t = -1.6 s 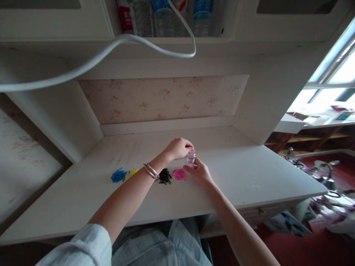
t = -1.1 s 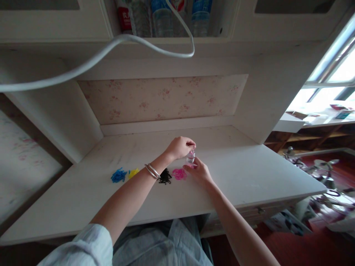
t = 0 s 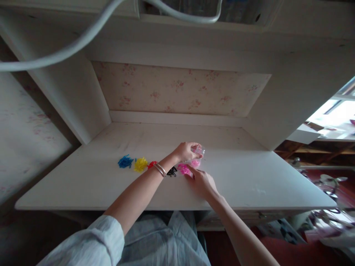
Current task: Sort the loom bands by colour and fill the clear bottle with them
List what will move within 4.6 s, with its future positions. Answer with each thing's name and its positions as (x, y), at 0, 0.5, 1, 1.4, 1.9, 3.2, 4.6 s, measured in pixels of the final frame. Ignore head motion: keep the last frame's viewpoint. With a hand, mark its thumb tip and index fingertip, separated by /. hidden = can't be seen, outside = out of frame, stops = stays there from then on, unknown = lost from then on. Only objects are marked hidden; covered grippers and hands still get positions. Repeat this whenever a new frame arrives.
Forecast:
pink loom band: hidden hidden (183, 167) (204, 154) (200, 146) hidden hidden
left hand: (203, 157)/(202, 148) (202, 157)/(201, 147) (202, 157)/(201, 147) (203, 157)/(201, 147) (204, 156)/(202, 146) (186, 172)/(187, 173) (203, 146)/(201, 147)
right hand: (188, 174)/(186, 166) (186, 169)/(183, 168) (185, 169)/(182, 169) (206, 157)/(204, 156) (204, 147)/(200, 145) (197, 164)/(198, 158) (198, 165)/(198, 160)

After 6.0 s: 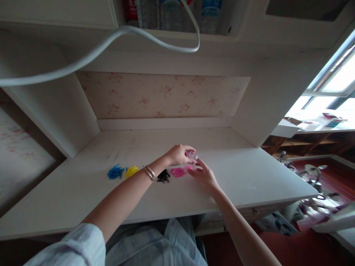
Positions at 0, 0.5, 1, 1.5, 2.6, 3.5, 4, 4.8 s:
left hand: (195, 163)/(195, 152) (195, 163)/(194, 152) (195, 163)/(193, 152) (195, 163)/(193, 152) (194, 162)/(194, 152) (187, 162)/(186, 160) (185, 176)/(183, 178) (190, 147)/(190, 147)
right hand: (190, 169)/(192, 162) (181, 179)/(181, 175) (181, 178)/(180, 176) (181, 175)/(180, 176) unknown

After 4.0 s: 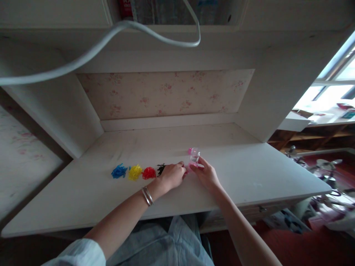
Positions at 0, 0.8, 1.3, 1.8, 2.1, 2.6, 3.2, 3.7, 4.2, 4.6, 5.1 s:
left hand: (187, 173)/(186, 175) (192, 144)/(191, 144) (198, 149)/(198, 148) (195, 153)/(193, 148) (195, 161)/(194, 151) stops
right hand: (193, 165)/(194, 157) (191, 166)/(193, 157) (192, 166)/(192, 157) (192, 167)/(193, 158) (191, 166)/(193, 157) (181, 175)/(179, 170) (179, 171)/(178, 172) (184, 172)/(184, 174) (187, 172)/(186, 175) (189, 169)/(188, 171) (188, 174)/(185, 173)

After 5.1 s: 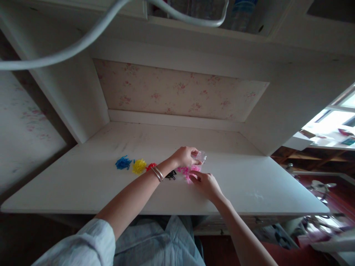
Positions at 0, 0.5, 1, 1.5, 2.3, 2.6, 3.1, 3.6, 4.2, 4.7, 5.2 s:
pink loom band: hidden hidden hidden (190, 178) (203, 153) (202, 154) hidden hidden hidden hidden hidden
left hand: (202, 165)/(200, 155) (202, 164)/(199, 155) (202, 165)/(200, 155) (202, 165)/(200, 155) (201, 164)/(199, 155) (202, 164)/(200, 155) (200, 164)/(198, 153) (193, 175)/(191, 178) (193, 167)/(194, 168) (210, 152)/(209, 151) (207, 163)/(205, 151)
right hand: (192, 176)/(189, 174) (192, 178)/(190, 179) (193, 175)/(191, 176) (193, 180)/(192, 181) (208, 154)/(204, 155) (207, 156)/(205, 156) (196, 168)/(196, 162) (197, 169)/(197, 162) (197, 170)/(198, 164) (198, 170)/(198, 164) (198, 171)/(201, 162)

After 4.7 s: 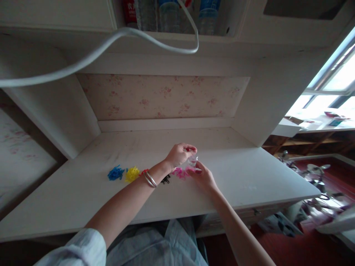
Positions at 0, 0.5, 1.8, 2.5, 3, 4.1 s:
left hand: (197, 151)/(197, 150) (196, 162)/(194, 150) (194, 161)/(192, 153) (195, 161)/(193, 152) (188, 180)/(186, 179) (194, 150)/(194, 152)
right hand: (189, 170)/(190, 164) (190, 171)/(192, 162) (196, 150)/(195, 151) (189, 169)/(190, 160) (192, 167)/(193, 159) (192, 169)/(193, 161)

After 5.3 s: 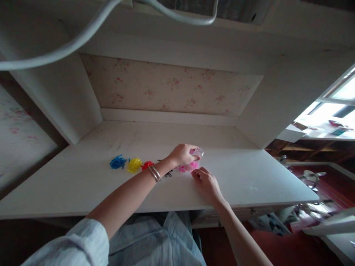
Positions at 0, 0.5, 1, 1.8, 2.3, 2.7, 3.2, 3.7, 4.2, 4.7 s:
pink loom band: hidden hidden hidden hidden (184, 165) (183, 163) (202, 146) (202, 152) hidden hidden
left hand: (201, 159)/(199, 149) (201, 159)/(199, 149) (202, 160)/(199, 149) (186, 172)/(184, 174) (186, 167)/(185, 169) (184, 162)/(185, 162) (203, 144)/(202, 145) (203, 152)/(204, 151) (200, 163)/(199, 151) (200, 161)/(198, 150)
right hand: (195, 173)/(192, 176) (207, 151)/(205, 152) (200, 162)/(201, 153) (196, 167)/(197, 160) (196, 168)/(197, 161) (196, 168)/(196, 161) (195, 169)/(196, 161) (196, 169)/(196, 161) (197, 168)/(200, 162) (182, 170)/(182, 170)

